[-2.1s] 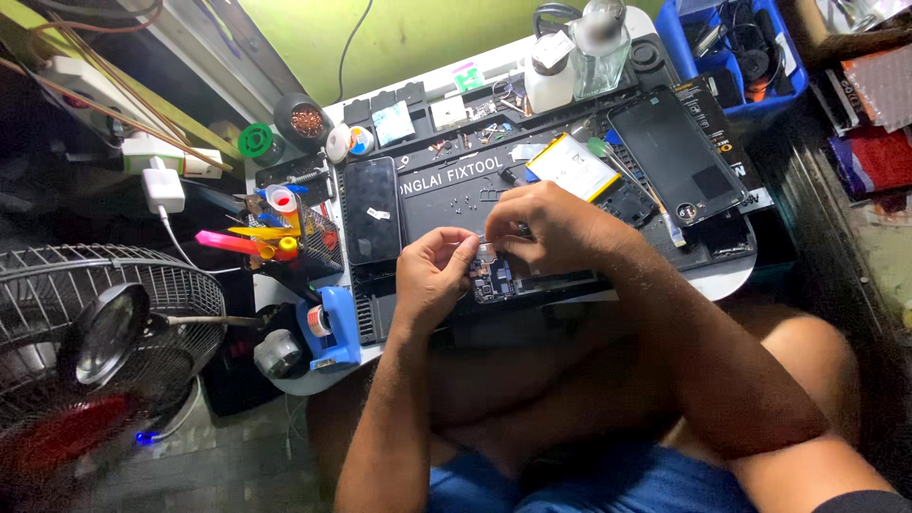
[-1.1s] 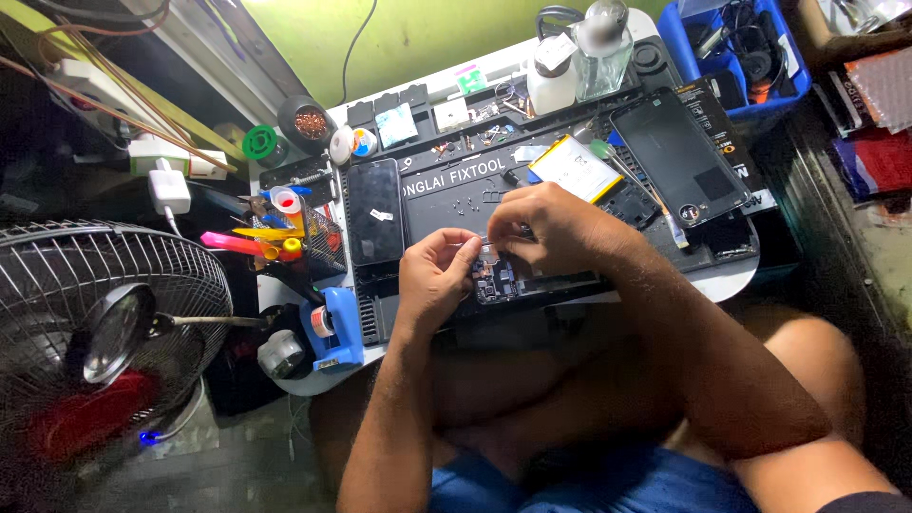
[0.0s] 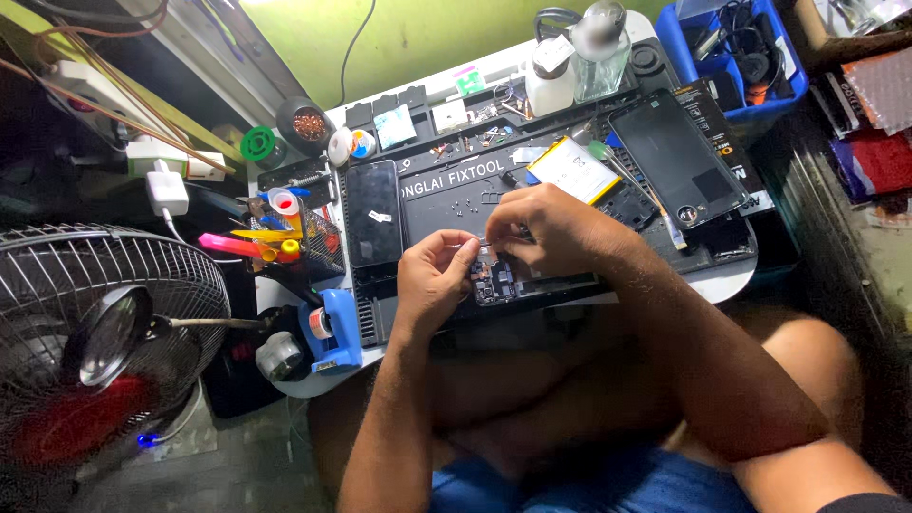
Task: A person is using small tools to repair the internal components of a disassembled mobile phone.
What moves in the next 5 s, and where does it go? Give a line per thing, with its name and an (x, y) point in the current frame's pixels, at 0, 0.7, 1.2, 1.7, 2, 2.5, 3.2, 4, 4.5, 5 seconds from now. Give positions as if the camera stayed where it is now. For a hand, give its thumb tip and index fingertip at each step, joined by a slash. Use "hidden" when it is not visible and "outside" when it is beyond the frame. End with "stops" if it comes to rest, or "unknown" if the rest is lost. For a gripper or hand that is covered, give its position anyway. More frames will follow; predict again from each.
left hand: (477, 245)/(479, 243) (477, 245)/(478, 241) (478, 248)/(481, 242) (478, 248)/(481, 247) (476, 245)/(480, 246) (475, 246)/(479, 247) (474, 245)/(478, 245) (457, 249)/(466, 232) (462, 251)/(462, 230) (464, 252)/(461, 232)
right hand: (496, 245)/(497, 249) (494, 238)/(497, 244) (493, 237)/(491, 243) (491, 240)/(494, 245) (489, 240)/(494, 245) (486, 243)/(493, 246) (485, 243)/(485, 247) stops

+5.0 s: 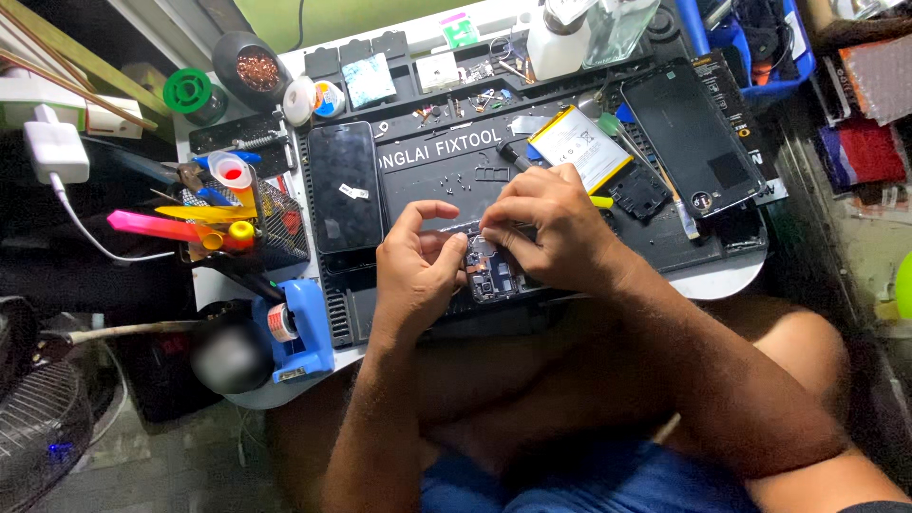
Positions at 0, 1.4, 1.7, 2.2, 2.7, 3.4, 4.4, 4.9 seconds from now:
opened phone chassis: (507, 266) (507, 266) (507, 266) (507, 266) (515, 265) (532, 232) (463, 214) (447, 204)
left hand: (460, 239)/(457, 214) (467, 241)/(456, 215) (469, 243)/(457, 213) (471, 241)/(457, 214) (469, 242)/(455, 213) (466, 269)/(481, 255) (492, 226)/(454, 177) (494, 224)/(431, 174)
right hand: (481, 230)/(486, 229) (484, 231)/(485, 237) (485, 232)/(486, 238) (486, 232)/(486, 239) (494, 224)/(492, 232) (514, 204)/(516, 181) (470, 154)/(474, 146) (496, 212)/(474, 170)

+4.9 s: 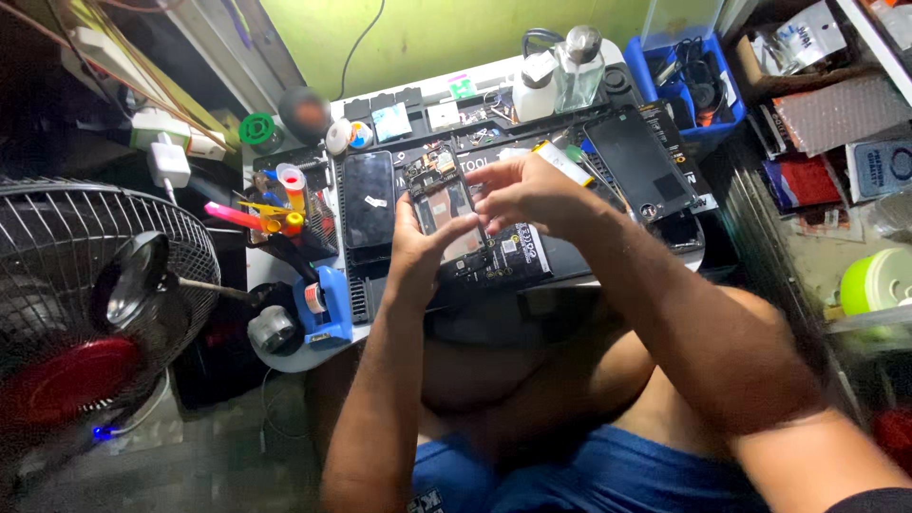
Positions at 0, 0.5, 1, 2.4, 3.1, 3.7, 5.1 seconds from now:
opened phone chassis: (446, 211) (460, 218) (473, 226) (477, 230) (480, 235) stops
left hand: (476, 216)/(432, 184) (490, 240)/(427, 181) (504, 246)/(438, 179) (506, 248)/(452, 179) (511, 251)/(458, 177) stops
right hand: (481, 212)/(465, 182) (484, 222)/(481, 200) (489, 203)/(492, 214) (502, 192)/(494, 210) (510, 205)/(506, 186) (510, 208)/(506, 191) (519, 203)/(514, 190)

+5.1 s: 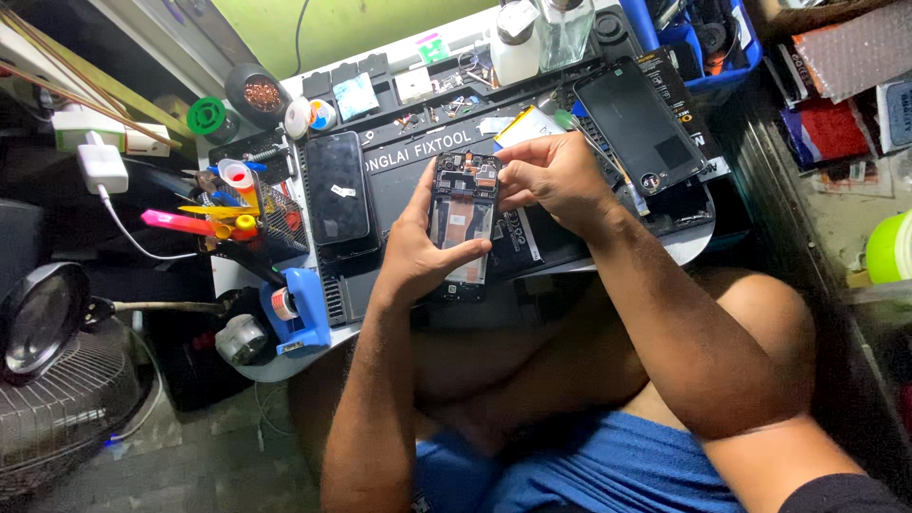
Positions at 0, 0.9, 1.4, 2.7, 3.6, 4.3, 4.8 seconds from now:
opened phone chassis: (462, 225) (462, 224) (463, 224) (449, 202) (452, 207) (464, 233) (452, 213)
yellow-green cleaning brush: hidden hidden hidden (506, 177) (508, 150) (482, 190) (486, 220)
left hand: (493, 244)/(434, 155) (491, 243)/(432, 153) (490, 244)/(433, 153) (432, 215)/(413, 164) (444, 228)/(432, 166) (448, 253)/(460, 192) (442, 242)/(426, 177)
right hand: (500, 179)/(495, 164) (501, 176)/(493, 162) (504, 176)/(494, 164) (520, 144)/(514, 127) (524, 158)/(502, 143) (468, 188)/(463, 172) (466, 222)/(460, 215)

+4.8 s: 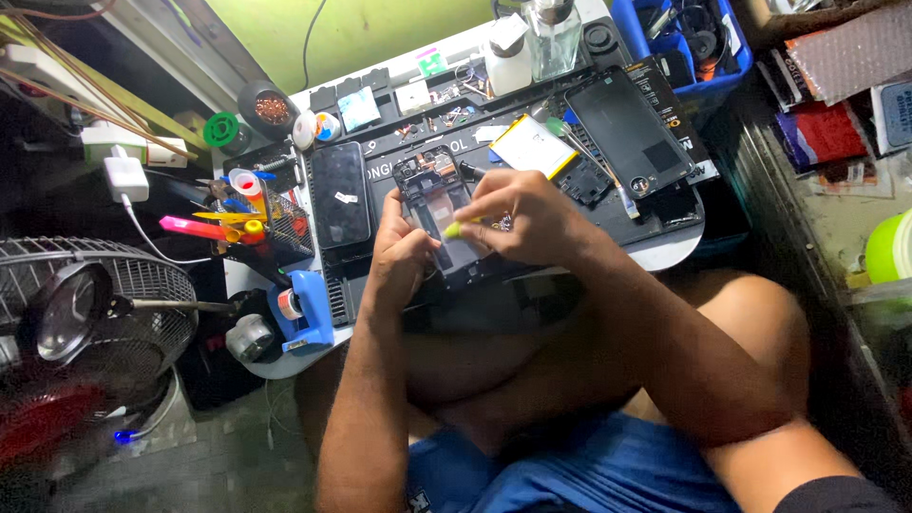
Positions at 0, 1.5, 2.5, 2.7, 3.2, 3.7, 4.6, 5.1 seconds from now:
yellow-green cleaning brush: (477, 224) (473, 219) (479, 231) (484, 223) (521, 163) (484, 198) (503, 210) (503, 210)
long flex ribbon cable: (606, 168) (606, 168) (606, 168) (606, 168) (606, 168) (606, 168) (599, 151) (583, 163)
right hand: (459, 227)/(453, 220) (451, 231)/(448, 221) (451, 243)/(453, 233) (456, 231)/(459, 229) (527, 171)/(523, 159) (496, 207)/(487, 195) (582, 212)/(579, 204) (589, 193)/(584, 163)

